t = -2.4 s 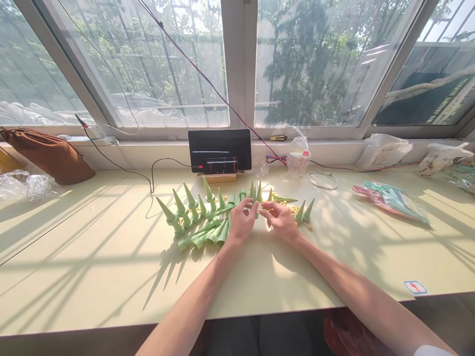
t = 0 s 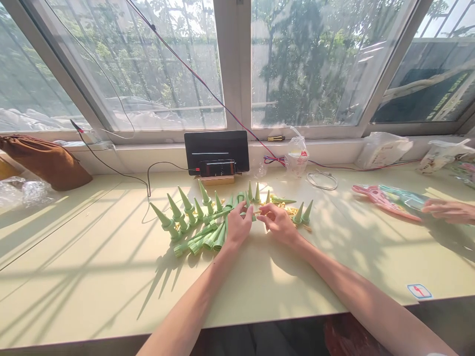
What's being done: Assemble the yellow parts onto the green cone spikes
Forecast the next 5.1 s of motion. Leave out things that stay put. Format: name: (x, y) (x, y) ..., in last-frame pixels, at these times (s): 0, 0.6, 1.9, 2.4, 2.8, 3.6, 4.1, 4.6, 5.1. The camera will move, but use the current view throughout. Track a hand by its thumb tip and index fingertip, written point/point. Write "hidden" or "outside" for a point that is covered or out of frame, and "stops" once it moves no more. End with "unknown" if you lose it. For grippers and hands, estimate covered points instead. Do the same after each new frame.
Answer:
green cone spike: (249, 208) (253, 205) (257, 211) (251, 211) (249, 208) (252, 212) (255, 204) (257, 206) (259, 203)
left hand: (253, 206)/(252, 203) (256, 207)/(256, 201) (267, 218)/(262, 208) (263, 212)/(258, 205) (255, 206)/(257, 202) (257, 205)/(258, 209) (258, 209)/(260, 207) (258, 210)/(259, 205) (262, 210)/(261, 199)
right hand: (258, 216)/(259, 213) (259, 212)/(262, 217) (262, 208)/(269, 222) (265, 211)/(259, 210) (262, 218)/(256, 210) (259, 216)/(258, 212) (260, 212)/(261, 210) (261, 211)/(265, 222) (264, 205)/(268, 221)

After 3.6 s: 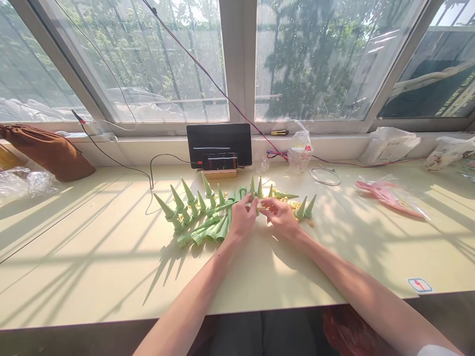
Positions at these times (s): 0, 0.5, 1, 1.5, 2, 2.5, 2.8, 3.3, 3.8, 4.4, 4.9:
green cone spike: (254, 205) (257, 198) (259, 199) (262, 197) (256, 193) (260, 191) (263, 193) (265, 195) (256, 193) (258, 196) (259, 198)
right hand: (261, 210)/(260, 205) (263, 205)/(264, 204) (264, 204)/(267, 216) (266, 199)/(270, 214) (261, 205)/(263, 203) (263, 205)/(268, 210) (266, 202)/(272, 213) (268, 201)/(272, 212) (264, 201)/(266, 203) (263, 207)/(263, 211) (265, 205)/(266, 216)

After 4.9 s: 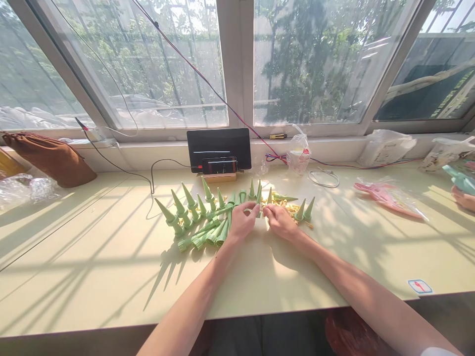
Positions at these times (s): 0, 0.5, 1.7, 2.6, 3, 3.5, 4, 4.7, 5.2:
left hand: (261, 205)/(261, 209) (261, 205)/(260, 204) (259, 206)/(260, 214) (265, 208)/(264, 208) (268, 211)/(267, 208) (270, 214)/(271, 212) (271, 211)/(268, 216) (262, 203)/(260, 213) (262, 205)/(257, 216)
right hand: (264, 208)/(266, 219) (264, 206)/(266, 218) (262, 209)/(268, 217) (267, 203)/(274, 216) (268, 203)/(274, 216) (268, 205)/(275, 217) (267, 204)/(269, 212) (262, 211)/(260, 208) (262, 214)/(261, 211)

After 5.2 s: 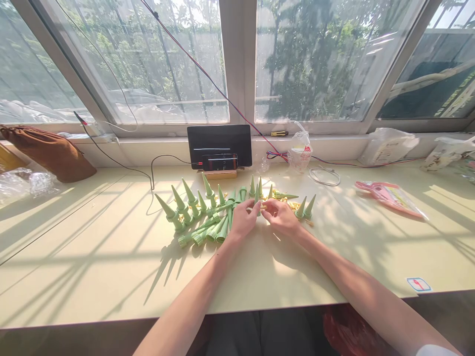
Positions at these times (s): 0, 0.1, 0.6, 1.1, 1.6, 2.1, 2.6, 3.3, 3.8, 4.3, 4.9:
green cone spike: (257, 199) (258, 199) (259, 197) (261, 197) (263, 199) (267, 198) (268, 198) (256, 196) (256, 196) (259, 199) (260, 200)
right hand: (262, 211)/(261, 208) (263, 212)/(262, 209) (267, 214)/(265, 213) (268, 215)/(270, 217) (268, 214)/(273, 218) (269, 214)/(270, 220) (269, 213)/(268, 220) (261, 215)/(260, 209) (258, 214)/(260, 213) (259, 213)/(262, 214) (265, 207)/(267, 216)

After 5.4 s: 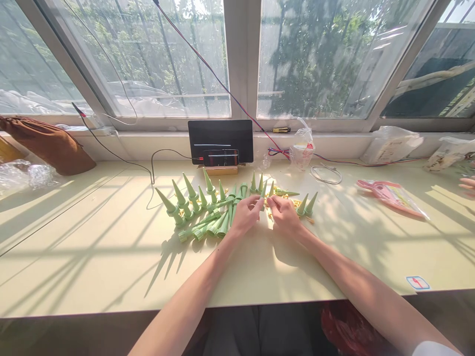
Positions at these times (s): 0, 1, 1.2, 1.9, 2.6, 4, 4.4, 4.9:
left hand: (265, 199)/(267, 203) (265, 197)/(265, 197) (259, 192)/(260, 206) (264, 195)/(267, 211) (274, 206)/(268, 215) (270, 208)/(270, 208) (268, 208)/(270, 206) (262, 198)/(264, 199)

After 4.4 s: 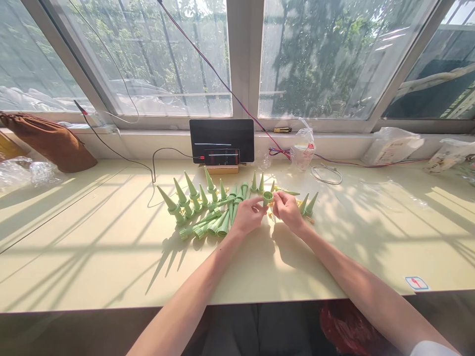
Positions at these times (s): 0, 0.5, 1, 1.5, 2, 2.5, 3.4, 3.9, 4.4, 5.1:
green cone spike: (267, 198) (265, 201) (265, 206) (264, 205) (264, 203) (265, 201) (270, 196) (266, 200) (262, 207) (261, 208)
left hand: (269, 208)/(270, 206) (262, 197)/(265, 199) (263, 197)/(261, 197) (264, 199)/(263, 193) (265, 193)/(266, 197) (268, 198)/(271, 205) (266, 195)/(273, 213) (264, 193)/(269, 212) (265, 194)/(254, 211) (265, 194)/(265, 203)
right hand: (272, 192)/(276, 204) (270, 194)/(276, 206) (268, 197)/(274, 208) (268, 198)/(275, 209) (268, 199)/(276, 210) (274, 197)/(278, 207) (277, 191)/(279, 203) (272, 194)/(275, 205) (267, 198)/(271, 210) (266, 201)/(274, 212)

